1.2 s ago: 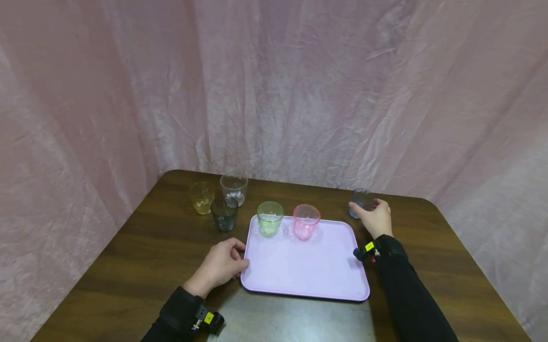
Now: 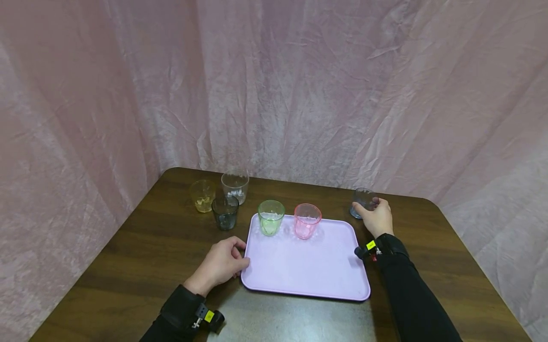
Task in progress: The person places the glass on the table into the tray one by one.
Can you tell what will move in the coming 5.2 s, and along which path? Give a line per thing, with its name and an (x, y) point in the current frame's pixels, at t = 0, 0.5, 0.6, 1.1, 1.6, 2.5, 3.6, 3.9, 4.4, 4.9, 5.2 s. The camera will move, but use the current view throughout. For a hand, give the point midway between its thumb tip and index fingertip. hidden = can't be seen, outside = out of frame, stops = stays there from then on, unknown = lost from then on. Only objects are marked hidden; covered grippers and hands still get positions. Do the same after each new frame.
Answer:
blue glass: (362, 203) (364, 202) (365, 201) (368, 196) (369, 194) (361, 195) (349, 212) (346, 217) (344, 223) stops
right hand: (361, 201) (364, 199) (364, 199) (364, 196) (366, 193) (359, 194) (347, 211) (343, 217) (341, 222) stops

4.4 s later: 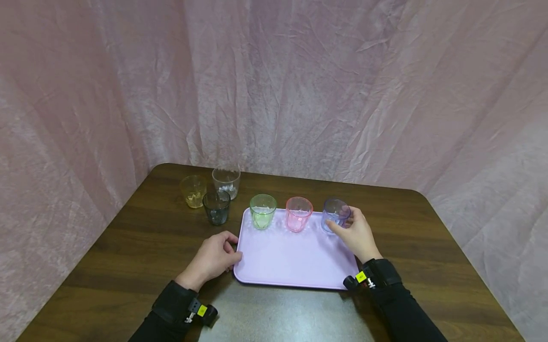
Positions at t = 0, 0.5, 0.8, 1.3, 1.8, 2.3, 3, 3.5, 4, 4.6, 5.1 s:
left hand: (237, 249) (238, 248) (238, 249) (238, 249) (238, 249) (238, 248) (213, 220) (214, 210) (215, 206) stops
right hand: (332, 215) (331, 216) (331, 217) (334, 218) (338, 224) (349, 235) (353, 254) (352, 259) (352, 260) unknown

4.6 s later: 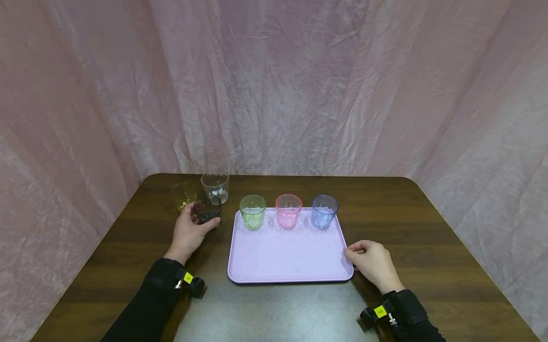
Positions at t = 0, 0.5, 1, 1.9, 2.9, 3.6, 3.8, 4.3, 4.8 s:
dark gray glass: (207, 212) (209, 212) (214, 208) (253, 202) (301, 222) (313, 228) (315, 231) (324, 235) (327, 237)
left hand: (208, 210) (208, 211) (214, 208) (253, 203) (300, 224) (312, 230) (314, 233) (322, 236) (324, 238)

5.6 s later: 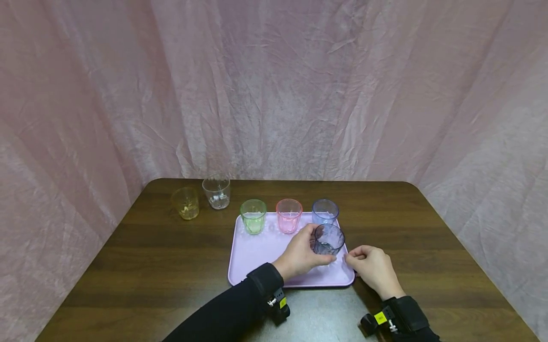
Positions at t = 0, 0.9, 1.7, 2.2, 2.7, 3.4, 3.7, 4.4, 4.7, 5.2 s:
left hand: (325, 242) (309, 236) (290, 229) (273, 220) (246, 203) (209, 183) (189, 178) (178, 185) (183, 192) (186, 199)

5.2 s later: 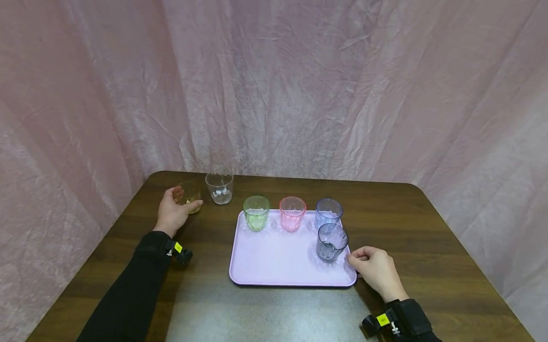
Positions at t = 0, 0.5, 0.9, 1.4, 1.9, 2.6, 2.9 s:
yellow glass: (189, 197) (188, 198) (182, 195) (177, 190) (177, 185) (187, 174) (199, 173)
left hand: (188, 193) (187, 194) (184, 191) (180, 186) (179, 180) (189, 170) (201, 169)

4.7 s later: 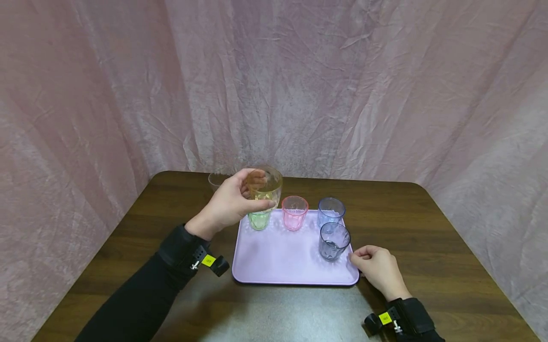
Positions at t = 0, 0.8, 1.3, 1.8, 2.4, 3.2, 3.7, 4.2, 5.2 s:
yellow glass: (264, 187) (284, 207) (291, 221) (295, 231) (296, 237) stops
left hand: (267, 189) (284, 207) (290, 222) (294, 232) (296, 238) (296, 240) (292, 239) (284, 239) (263, 236)

